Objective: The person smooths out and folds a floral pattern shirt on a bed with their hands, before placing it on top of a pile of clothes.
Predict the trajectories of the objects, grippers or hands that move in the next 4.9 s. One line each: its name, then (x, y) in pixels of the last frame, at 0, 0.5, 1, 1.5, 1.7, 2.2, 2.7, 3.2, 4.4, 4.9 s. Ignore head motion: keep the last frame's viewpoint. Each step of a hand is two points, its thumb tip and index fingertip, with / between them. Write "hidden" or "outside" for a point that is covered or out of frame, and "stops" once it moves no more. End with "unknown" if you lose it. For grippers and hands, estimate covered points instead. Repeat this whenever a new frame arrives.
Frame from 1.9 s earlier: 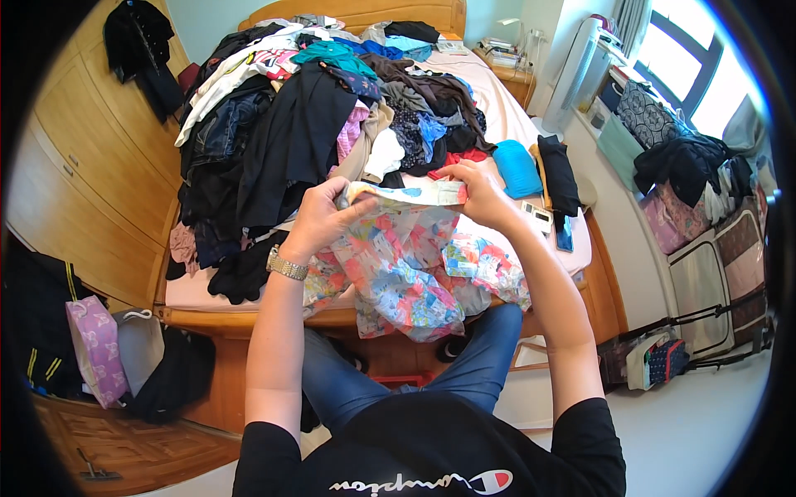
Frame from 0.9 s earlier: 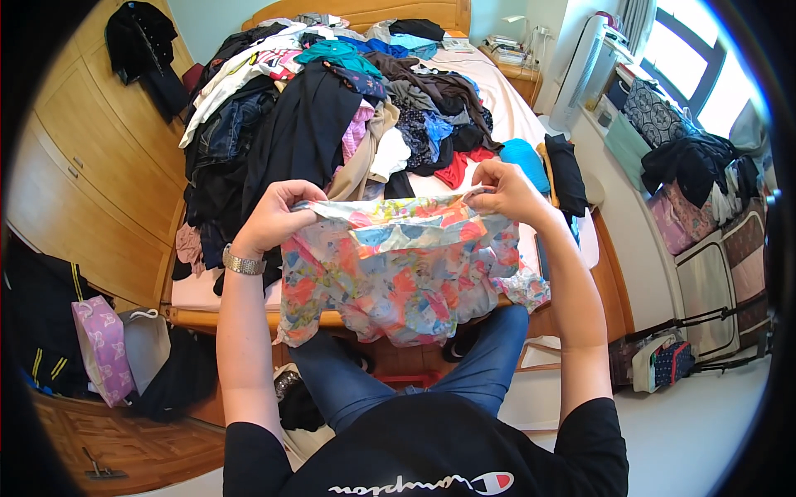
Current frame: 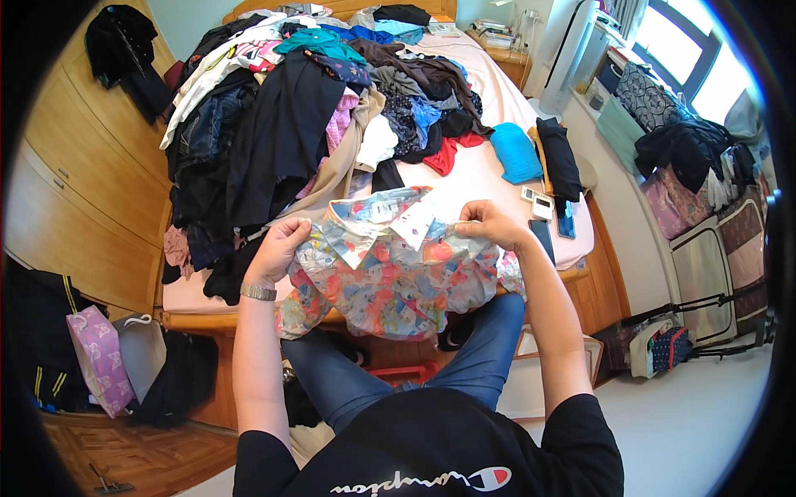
colorful floral shirt: (396, 268) (412, 284) (408, 282) (404, 268) (406, 275) (406, 277) (404, 288) (407, 270) (412, 240) (453, 158)
left hand: (310, 222)/(317, 233) (325, 270)/(325, 282) (357, 279)/(349, 277) (319, 232)/(323, 236) (335, 238)/(346, 244) (337, 251)/(338, 252) (331, 263)/(332, 263) (374, 236)/(365, 211) (388, 164)/(392, 153) (344, 179)/(336, 179)
right hand: (456, 233)/(460, 229) (452, 258)/(457, 257) (458, 239)/(463, 242) (483, 208)/(487, 209) (479, 212)/(486, 212) (474, 251)/(471, 225) (410, 233)/(402, 237) (426, 213)/(415, 181) (394, 147)/(391, 125) outside

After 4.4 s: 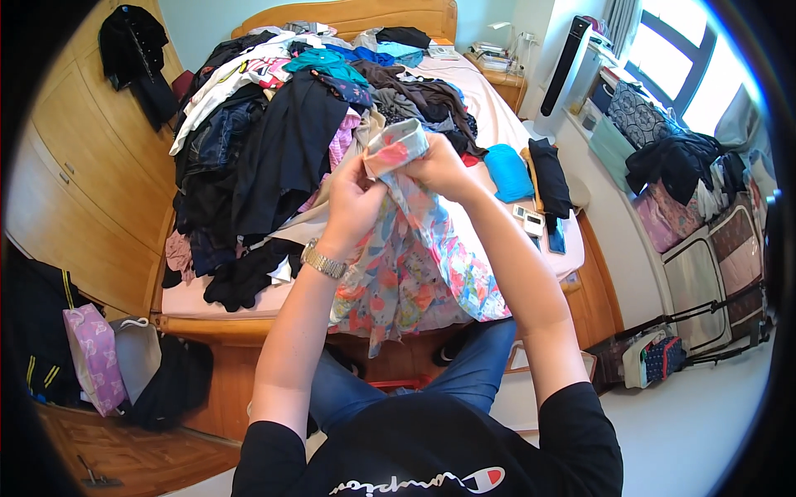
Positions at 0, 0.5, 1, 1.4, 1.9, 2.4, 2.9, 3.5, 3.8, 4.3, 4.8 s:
colorful floral shirt: (408, 248) (446, 173) (455, 145) (484, 182) (517, 229) (489, 291) (456, 126) (450, 282) (457, 277) (468, 217) (486, 139)
left hand: (388, 178)/(391, 168) (348, 191)/(341, 190) (377, 230)/(380, 222) (405, 243)/(402, 239) (435, 289)/(434, 282) (269, 259)/(255, 261) (252, 87)/(243, 80) (337, 330)/(340, 329) (313, 340)/(320, 337) (273, 200)/(277, 198) (234, 152)/(233, 150)
right hand: (394, 163)/(391, 143) (484, 2)/outside outside outside (601, 47)/(602, 37) (662, 197)/(664, 169) (616, 51)/(623, 50) (534, 346)/(535, 337) (555, 345)/(559, 336) (588, 183)/(588, 169) (638, 181)/(639, 170)

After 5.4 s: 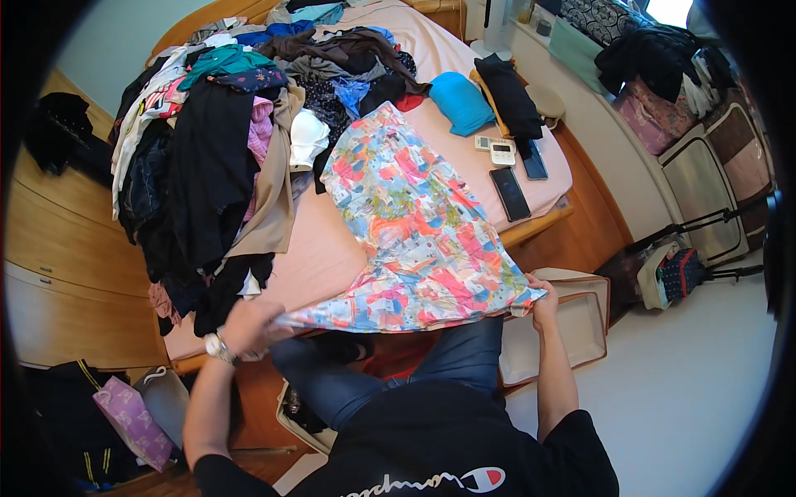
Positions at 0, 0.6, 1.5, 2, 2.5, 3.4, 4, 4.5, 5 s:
colorful floral shirt: (417, 236) (427, 211) (397, 187) (397, 201) (394, 200) (390, 192) stops
left hand: (289, 327)/(278, 317) (410, 194)/(412, 181) (416, 249)/(415, 258) (406, 278)/(390, 270) (396, 283)/(397, 258) (374, 249)/(374, 252) (372, 243)/(365, 253) (406, 269)/(400, 238) (370, 262)/(370, 246)
right hand: (529, 290)/(529, 285) (523, 305)/(526, 305) (438, 213)/(443, 191) (436, 253)/(436, 230) (457, 260)/(445, 231) (442, 223)/(446, 222) (452, 215)/(458, 223) (405, 267)/(398, 235) (451, 232)/(441, 215)

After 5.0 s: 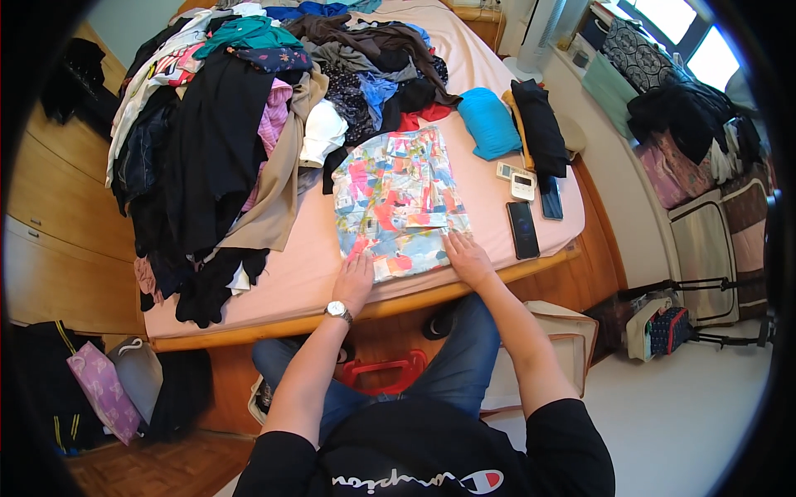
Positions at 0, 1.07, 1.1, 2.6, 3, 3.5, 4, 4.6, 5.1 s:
colorful floral shirt: (399, 205) (394, 215) (395, 214) (391, 236) (386, 241) (384, 241) (385, 242) (390, 239) (390, 247)
left hand: (367, 274)/(370, 257) (342, 240)/(334, 242) (347, 242)/(338, 240) (339, 266)/(337, 264) (327, 260)/(327, 269) (328, 267)/(324, 279) (335, 281)/(334, 286) (373, 278)/(364, 246) (338, 278)/(339, 268)
right hand: (454, 256)/(447, 237) (455, 216)/(459, 227) (457, 216)/(461, 226) (444, 238)/(446, 237) (443, 223)/(451, 233) (446, 222)/(453, 231) (446, 222)/(453, 231) (408, 271)/(400, 234) (453, 243)/(452, 240)

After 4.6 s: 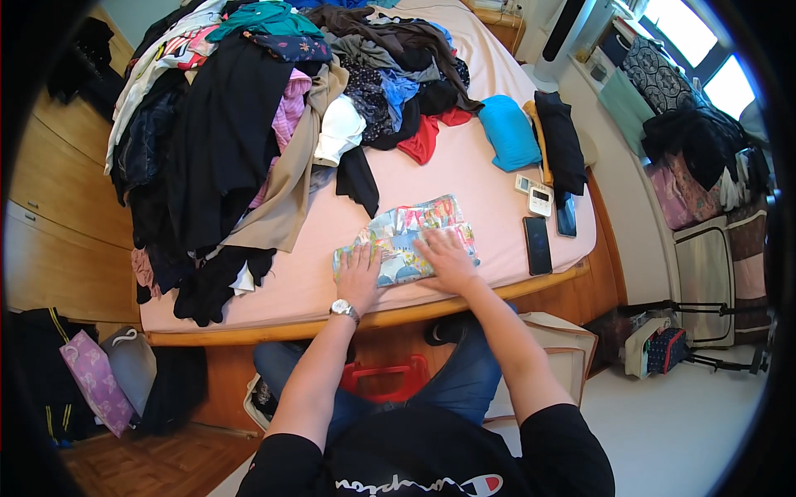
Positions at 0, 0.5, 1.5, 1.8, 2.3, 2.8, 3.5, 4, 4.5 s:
colorful floral shirt: (405, 245) (405, 253) (396, 236) (398, 235) (399, 232) (413, 236) (546, 177) (524, 129) (519, 140)
left hand: (385, 284)/(378, 250) (349, 282)/(351, 272) (330, 241)/(324, 234) (399, 255)/(386, 221) (386, 266)/(372, 228) (405, 282)/(404, 263) (423, 309)/(402, 265) (422, 314)/(397, 271) unknown
right hand: (422, 278)/(416, 240) (470, 252)/(469, 250) (460, 217)/(464, 215) (396, 239)/(396, 215) (453, 238)/(466, 226) (408, 238)/(419, 236) (553, 165)/(552, 165) (526, 110)/(529, 113) (529, 126)/(534, 116)

